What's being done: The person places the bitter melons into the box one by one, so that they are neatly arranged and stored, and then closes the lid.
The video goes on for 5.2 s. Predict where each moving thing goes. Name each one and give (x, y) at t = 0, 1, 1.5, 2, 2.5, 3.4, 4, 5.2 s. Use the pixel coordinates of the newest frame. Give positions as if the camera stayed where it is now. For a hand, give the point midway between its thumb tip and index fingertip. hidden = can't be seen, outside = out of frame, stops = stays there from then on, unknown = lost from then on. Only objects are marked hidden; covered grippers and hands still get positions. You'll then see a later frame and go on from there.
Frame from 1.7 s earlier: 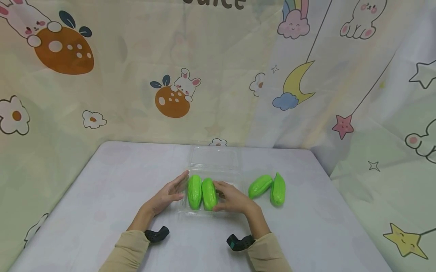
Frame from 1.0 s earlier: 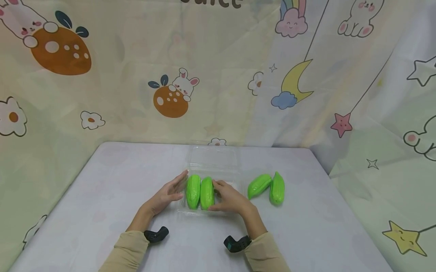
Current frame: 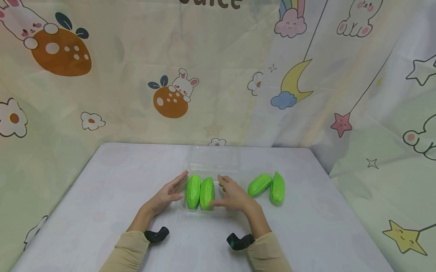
right hand: (215, 190) (256, 168) (281, 169) (286, 179) (283, 189) (281, 191) unknown

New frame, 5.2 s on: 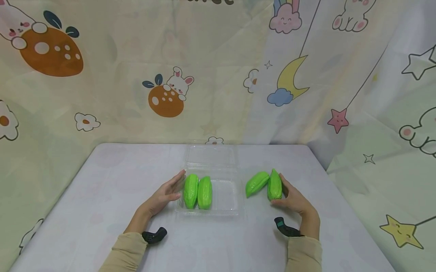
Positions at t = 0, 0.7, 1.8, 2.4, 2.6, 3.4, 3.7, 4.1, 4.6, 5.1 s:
green bitter melon: (275, 186) (275, 186) (277, 180) (272, 176) (270, 175) (253, 171) (247, 173) (238, 176) (233, 179) (228, 182)
right hand: (278, 189) (278, 189) (281, 184) (274, 179) (272, 177) (256, 176) (249, 177) (240, 180) unknown

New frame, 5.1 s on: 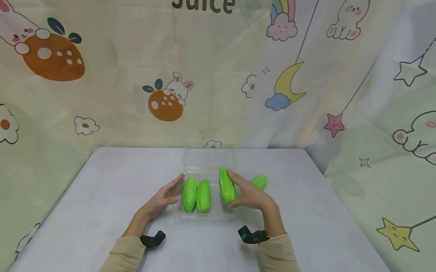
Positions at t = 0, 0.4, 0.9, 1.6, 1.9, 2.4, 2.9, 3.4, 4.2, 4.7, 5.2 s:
green bitter melon: (227, 186) hidden hidden (220, 192) (220, 193) stops

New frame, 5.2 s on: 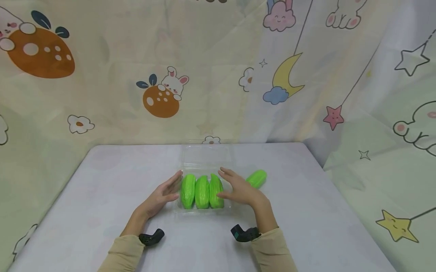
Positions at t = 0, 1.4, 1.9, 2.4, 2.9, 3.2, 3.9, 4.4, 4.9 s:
right hand: (219, 183) (258, 178) (261, 180) (266, 181) (263, 183) stops

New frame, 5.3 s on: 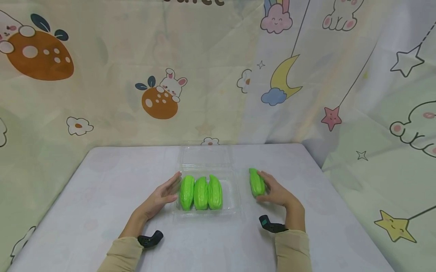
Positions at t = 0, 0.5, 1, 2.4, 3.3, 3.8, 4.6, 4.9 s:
green bitter melon: (257, 183) (257, 183) (257, 185) (256, 185) (256, 183) (255, 181) (250, 179) (245, 178)
right hand: (258, 186) (259, 185) (260, 186) (259, 187) (258, 185) (258, 183) (252, 182) (248, 182)

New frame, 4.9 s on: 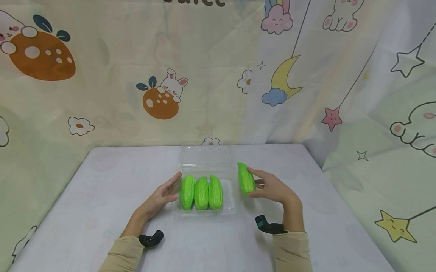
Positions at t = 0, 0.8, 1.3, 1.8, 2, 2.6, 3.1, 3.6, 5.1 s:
green bitter melon: (246, 178) (234, 182) (229, 185) (228, 187) (229, 188) stops
right hand: (248, 182) (236, 184) (233, 187) (231, 189) (231, 191) (229, 191) (229, 192) (228, 193) (240, 160)

